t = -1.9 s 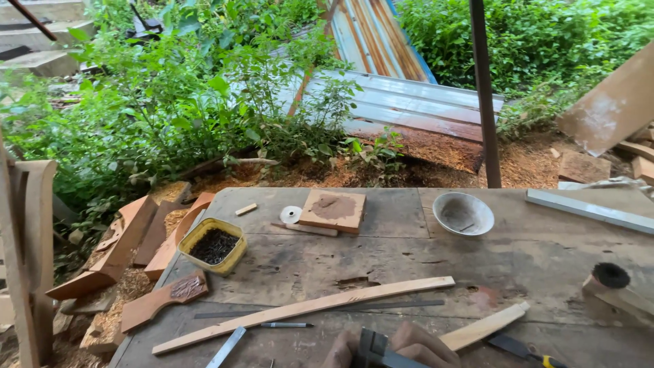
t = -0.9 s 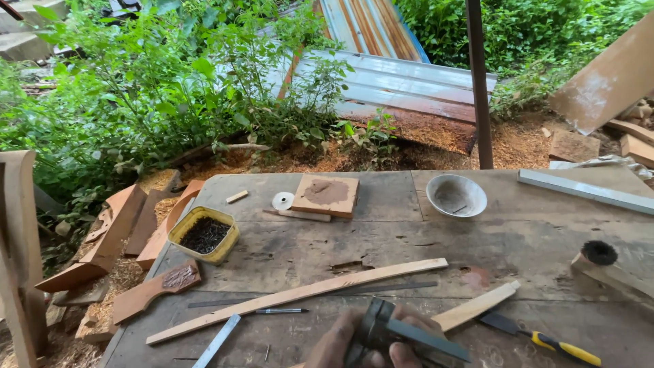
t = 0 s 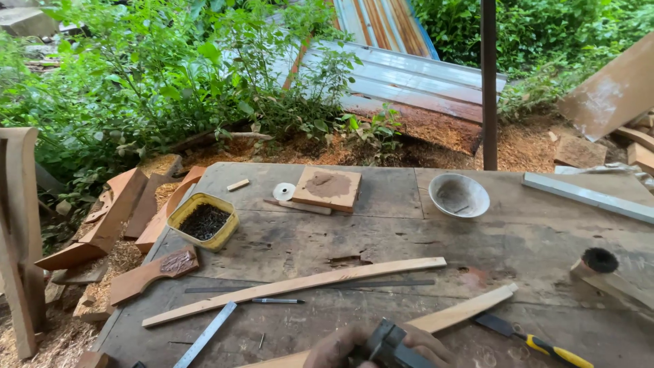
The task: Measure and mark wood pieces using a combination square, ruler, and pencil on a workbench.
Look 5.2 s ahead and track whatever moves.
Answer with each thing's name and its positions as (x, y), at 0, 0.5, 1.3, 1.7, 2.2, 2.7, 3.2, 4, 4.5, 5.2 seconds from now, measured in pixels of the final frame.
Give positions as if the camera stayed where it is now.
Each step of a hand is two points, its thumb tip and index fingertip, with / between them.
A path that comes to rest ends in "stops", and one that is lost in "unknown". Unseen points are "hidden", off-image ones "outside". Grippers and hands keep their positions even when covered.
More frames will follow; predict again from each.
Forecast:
metal combination square: (390, 346) outside outside outside outside outside outside (324, 343) (300, 327) (300, 327)
silver marking pen: (277, 301) (277, 301) (277, 301) (277, 301) (271, 292) (365, 290) outside outside hidden hidden
left hand: (374, 356)/(380, 345) outside/(357, 355) outside outside/(300, 365) unknown
right hand: (424, 345)/(404, 332) outside outside outside (286, 308)/(284, 302) (367, 315)/(371, 315) outside outside outside outside

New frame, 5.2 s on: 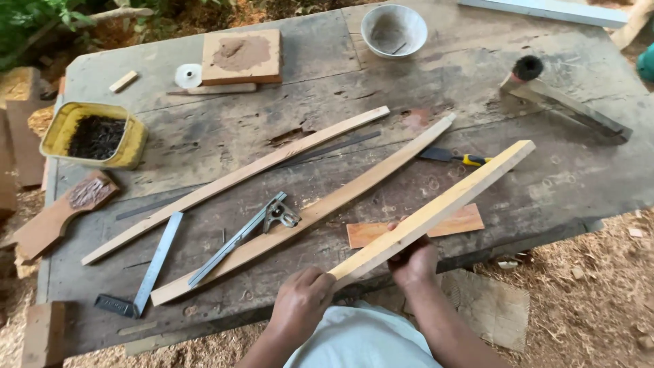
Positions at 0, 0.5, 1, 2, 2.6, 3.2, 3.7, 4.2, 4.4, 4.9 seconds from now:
silver marking pen: hidden hidden hidden (401, 195) (416, 189) (440, 163) (338, 260) (235, 314) (246, 303) (267, 289)
wide yellowish curved board: (429, 217) (415, 214) (377, 192) (385, 200) (407, 178) (423, 151) (340, 275) (265, 313) (255, 315) (262, 308)
left hand: (333, 291)/(331, 283) (277, 324)/(279, 313) (310, 285)/(308, 285) (308, 319)/(302, 322) (342, 285)/(330, 286) (276, 269)/(270, 266) (238, 263)/(229, 244) (230, 332)/(239, 325) (236, 326)/(240, 323) (237, 319)/(236, 315)
right hand: (416, 223)/(405, 221) (419, 212)/(408, 210) (348, 191)/(341, 197) (391, 197)/(379, 203) (401, 192)/(389, 198) (435, 174)/(423, 186) (341, 265)/(351, 256) (250, 310)/(259, 299) (265, 307)/(258, 290) (282, 293)/(281, 278)

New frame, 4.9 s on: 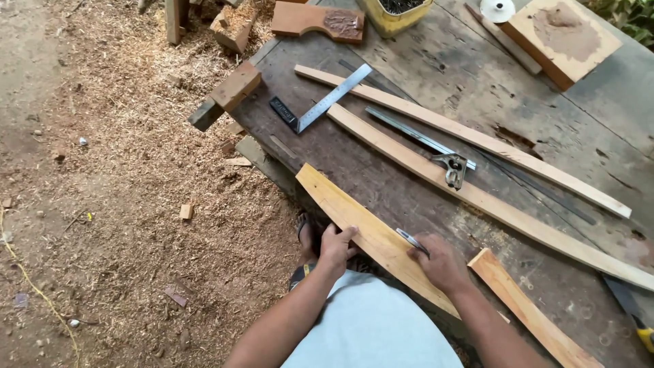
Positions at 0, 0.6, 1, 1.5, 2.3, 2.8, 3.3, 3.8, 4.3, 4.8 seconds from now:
silver marking pen: (412, 241) (412, 240) (443, 255) (442, 262) (424, 259) (409, 235) (412, 238) (406, 232) (405, 236) (463, 247)
wide yellowish curved board: (388, 245) (389, 242) (394, 246) (405, 263) (350, 204) (332, 181) (331, 185) (328, 179) (319, 180) (326, 169)
left hand: (354, 227)/(351, 221) (348, 223)/(347, 219) (350, 225)/(347, 224) (351, 231)/(347, 228) (300, 167)/(297, 167) (287, 148)/(286, 148) (285, 148)/(275, 146) (297, 158)/(287, 159) (299, 175)/(295, 170) (364, 167)/(351, 149)
right hand: (409, 251)/(415, 240) (413, 251)/(416, 243) (447, 267)/(451, 264) (446, 276)/(452, 272) (419, 273)/(432, 245) (402, 250)/(414, 224) (406, 253)/(417, 226) (399, 249)/(412, 221) (401, 253)/(411, 226) (443, 258)/(462, 242)

